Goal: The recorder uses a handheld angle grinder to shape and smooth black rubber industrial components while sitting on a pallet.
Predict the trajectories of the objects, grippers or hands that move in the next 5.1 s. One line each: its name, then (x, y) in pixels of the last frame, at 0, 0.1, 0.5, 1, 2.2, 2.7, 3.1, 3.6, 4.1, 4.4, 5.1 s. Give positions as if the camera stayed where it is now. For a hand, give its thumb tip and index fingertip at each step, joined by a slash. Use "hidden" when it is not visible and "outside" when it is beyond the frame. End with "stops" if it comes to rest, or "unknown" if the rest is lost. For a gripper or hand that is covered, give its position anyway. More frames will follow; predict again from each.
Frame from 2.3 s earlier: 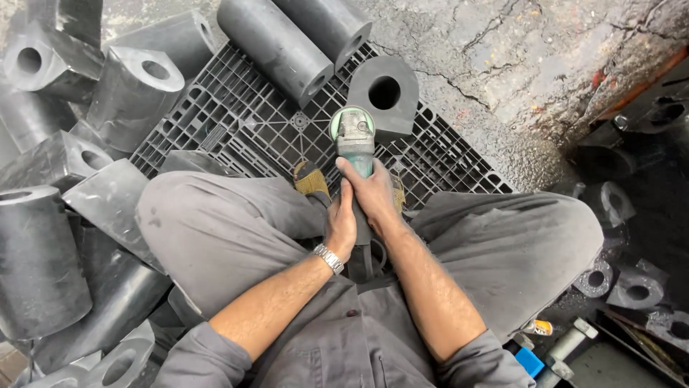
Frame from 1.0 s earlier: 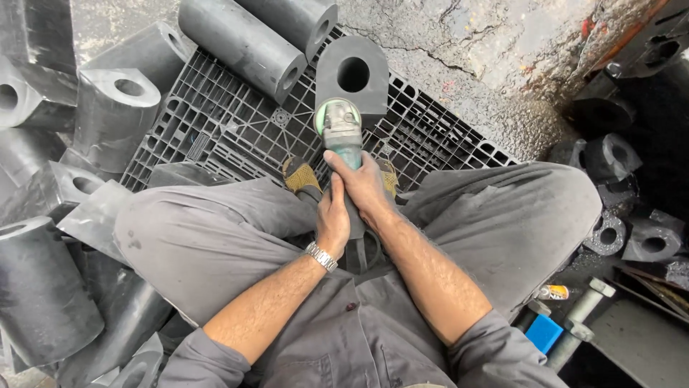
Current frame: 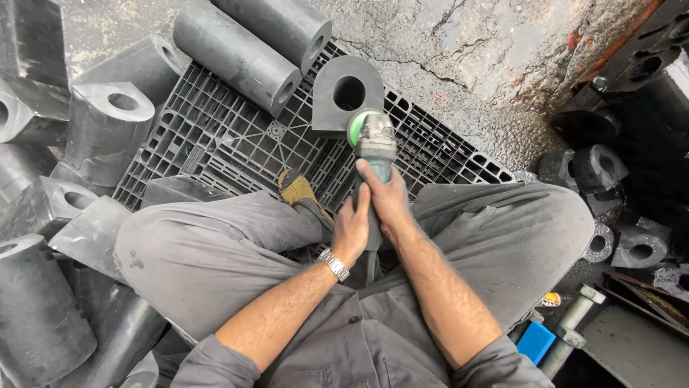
angle grinder with green disc: (375, 160) (357, 165) (360, 156) (377, 155) (390, 114) (367, 112) (359, 110) (375, 108) (368, 145) (380, 163) (387, 160)
left hand: (360, 190)/(365, 206) (349, 195)/(354, 198) (350, 189)/(357, 193) (368, 184)/(371, 189) (381, 139)/(391, 160) (366, 139)/(387, 149) (359, 135)/(380, 141) (370, 137)/(390, 148) (375, 178)/(387, 179) (375, 192)/(384, 184) (386, 186)/(397, 190)
right hand: (356, 166)/(363, 168) (344, 170)/(354, 171) (345, 166)/(353, 165) (363, 160)/(372, 162) (371, 111)/(381, 113) (347, 115)/(366, 109) (341, 116)/(365, 109) (346, 117)/(373, 110) (347, 162)/(376, 143) (357, 174)/(378, 161) (365, 164)/(389, 158)

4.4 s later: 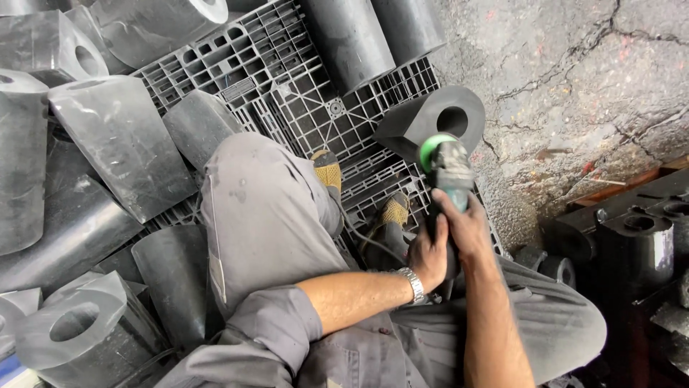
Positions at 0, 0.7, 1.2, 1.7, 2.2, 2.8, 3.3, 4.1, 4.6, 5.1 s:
angle grinder with green disc: (451, 192) (456, 192) (461, 204) (484, 216) (462, 198) (479, 206) (465, 200) (467, 165) (510, 218) (562, 262)
black rubber D-shaped block with hole: (433, 123) (433, 123) (433, 123) (433, 123) (433, 123) (433, 123) (449, 113) (446, 117) (451, 128) (424, 117)
left hand: (439, 216)/(433, 209) (448, 215)/(439, 219) (451, 224)/(441, 234) (468, 233)/(453, 242) (448, 218)/(438, 223) (457, 220)/(446, 229) (432, 149)/(431, 104) (424, 137)/(426, 99) (430, 133)/(435, 99) (498, 166)/(506, 126)
right hand: (434, 193)/(444, 187) (447, 188)/(454, 189) (452, 198)/(455, 199) (480, 210)/(476, 211) (453, 196)/(456, 195) (467, 200)/(467, 202) (470, 191)/(463, 191) (484, 147)/(471, 153) (536, 199)/(516, 201) (612, 258)/(568, 240)

